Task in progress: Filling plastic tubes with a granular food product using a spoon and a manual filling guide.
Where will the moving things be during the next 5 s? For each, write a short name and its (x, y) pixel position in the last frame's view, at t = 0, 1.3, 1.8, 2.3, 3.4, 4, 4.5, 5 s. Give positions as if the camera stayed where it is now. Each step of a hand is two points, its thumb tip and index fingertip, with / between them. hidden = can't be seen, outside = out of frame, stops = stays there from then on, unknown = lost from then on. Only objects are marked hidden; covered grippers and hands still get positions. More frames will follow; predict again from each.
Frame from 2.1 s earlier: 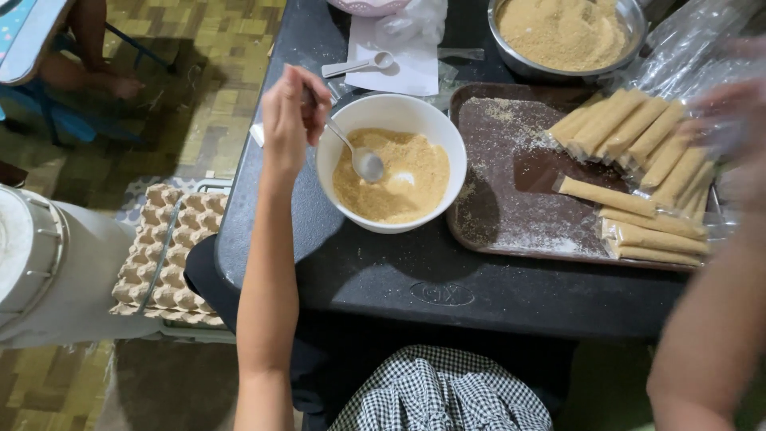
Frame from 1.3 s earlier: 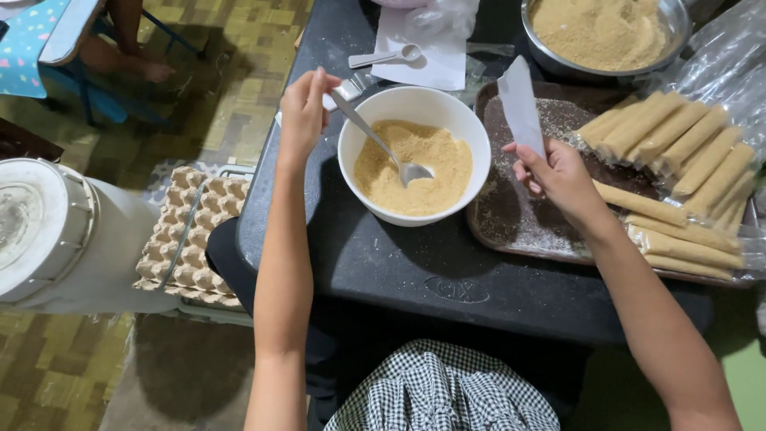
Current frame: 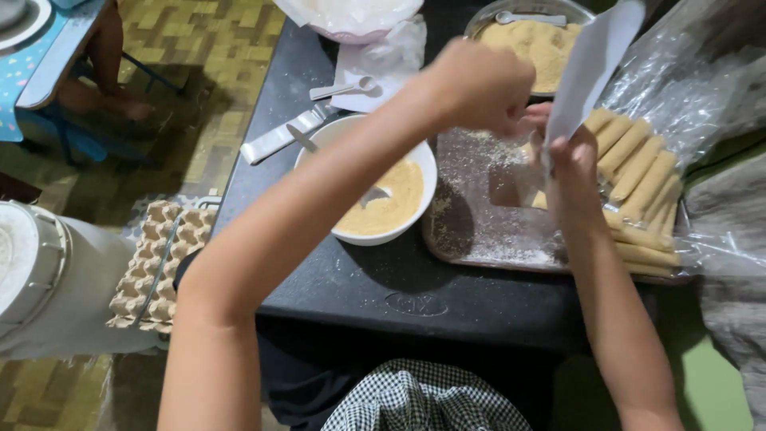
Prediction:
white paper filling funnel: (589, 74) (691, 79) (660, 74) (534, 115) (384, 114) (390, 126) (411, 137) (419, 147)
clear plastic tube sleeve: hidden (523, 223) (497, 126) (472, 177) (474, 192) (475, 193) (479, 204) (478, 203)
left hand: (509, 114)/(498, 118) (521, 243)/(513, 246) (460, 150)/(454, 157) (456, 156)/(441, 164) (387, 106)/(387, 103) (392, 113)/(383, 116) (419, 152)/(414, 126) (418, 159)/(426, 132)
right hand: (545, 141)/(524, 123) (617, 97)/(617, 100) (609, 96)/(630, 92) (513, 142)/(529, 125) (473, 170)/(473, 161) (468, 173)/(474, 166) (462, 184)/(465, 166) (466, 171)/(465, 159)

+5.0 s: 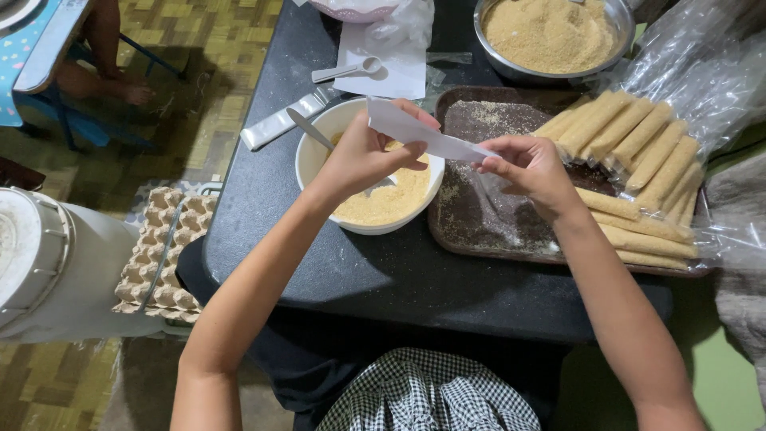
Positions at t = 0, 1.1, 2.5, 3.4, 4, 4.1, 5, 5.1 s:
metal tablespoon: (328, 145) (328, 145) (325, 116) (346, 153) (342, 143) (342, 144) (332, 136) (330, 135)
white paper filling funnel: (427, 136) (433, 124) (452, 121) (431, 142) (409, 166) stops
clear plastic tube sleeve: (488, 195) (483, 194) (482, 200) (468, 215) (454, 221) (453, 221) (459, 224) (459, 224)
left hand: (427, 151)/(435, 121) (293, 88)/(279, 64) (280, 64)/(303, 78) (318, 94)/(330, 112) (281, 77)/(302, 98) (285, 77)/(306, 97) (262, 72)/(284, 90) (257, 72)/(280, 88)
right hand: (477, 162)/(476, 149) (479, 157)/(475, 146) (479, 154)/(460, 159) (464, 173)/(450, 159) (442, 197)/(430, 186) (441, 197)/(429, 185) (444, 193)/(430, 182) (445, 191)/(430, 182)

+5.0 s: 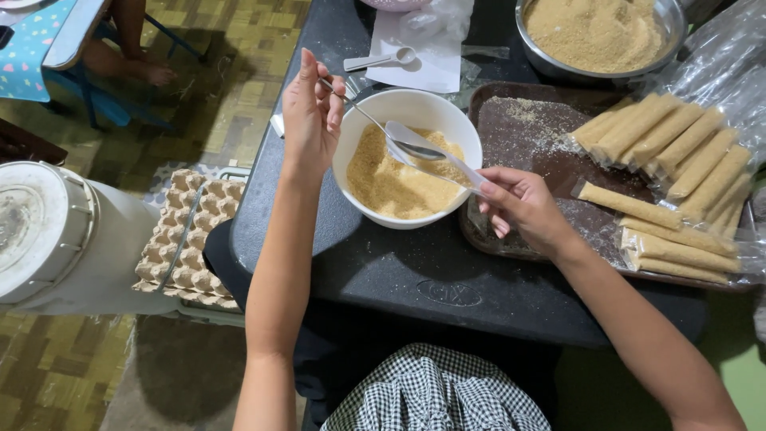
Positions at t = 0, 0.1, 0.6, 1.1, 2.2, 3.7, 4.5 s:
metal tablespoon: (377, 125) (375, 123) (348, 112) (349, 110) (376, 114) (393, 137) (384, 128)
white paper filling funnel: (440, 156) (441, 156) (456, 140) (475, 125) (476, 131) (448, 160) (449, 152)
clear plastic tube sleeve: (493, 221) (493, 222) (500, 212) (498, 208) (509, 213) (496, 220) (497, 221)
left hand: (305, 56)/(324, 75) (300, 55)/(320, 73) (264, 57)/(289, 67) (268, 57)/(292, 69) (347, 75)/(362, 87) (318, 67)/(341, 90) (300, 59)/(324, 80)
right hand: (481, 189)/(464, 177) (482, 188)/(465, 177) (496, 171)/(479, 168) (512, 164)/(484, 155) (501, 167)/(481, 165) (480, 192)/(466, 182) (483, 186)/(468, 184)

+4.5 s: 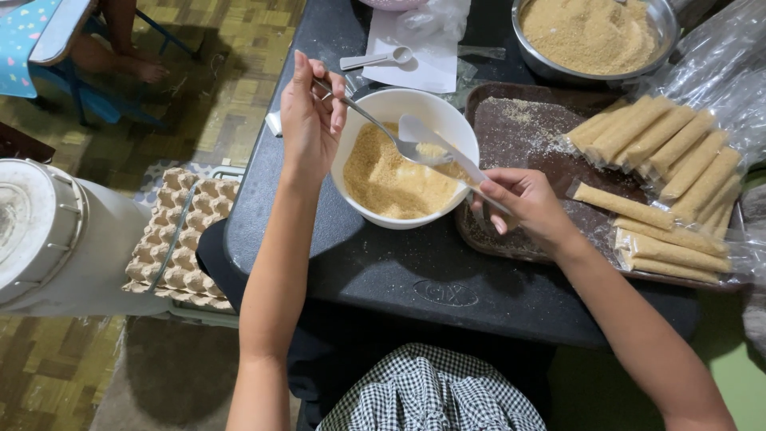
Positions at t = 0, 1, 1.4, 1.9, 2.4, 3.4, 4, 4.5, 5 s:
white paper filling funnel: (448, 152) (496, 118) (502, 117) (495, 118) (482, 122) (501, 112) (511, 110) (516, 109) (519, 125)
clear plastic tube sleeve: (496, 221) (514, 209) (514, 209) (514, 209) (516, 212) (521, 205) (519, 205) (518, 210) (555, 211)
right hand: (481, 187)/(466, 185) (514, 150)/(495, 142) (507, 157)/(495, 150) (493, 170)/(494, 145) (503, 159)/(494, 164) (519, 159)/(498, 141) (523, 160)/(501, 138) (521, 157)/(497, 143) (526, 151)/(524, 156)

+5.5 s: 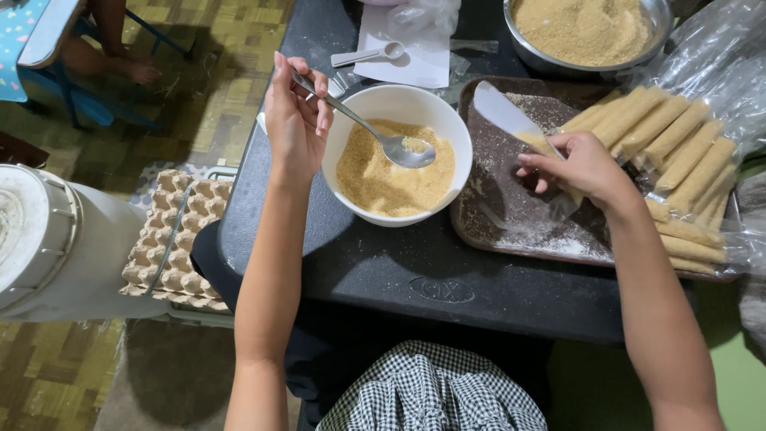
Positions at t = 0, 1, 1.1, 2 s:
white paper filling funnel: (517, 122) (536, 101) (532, 99) (602, 68)
clear plastic tube sleeve: (560, 207) (541, 192) (541, 192) (554, 183)
right hand: (520, 161)/(521, 170) (534, 138)/(521, 127) (532, 143)/(520, 127) (573, 111)/(554, 129)

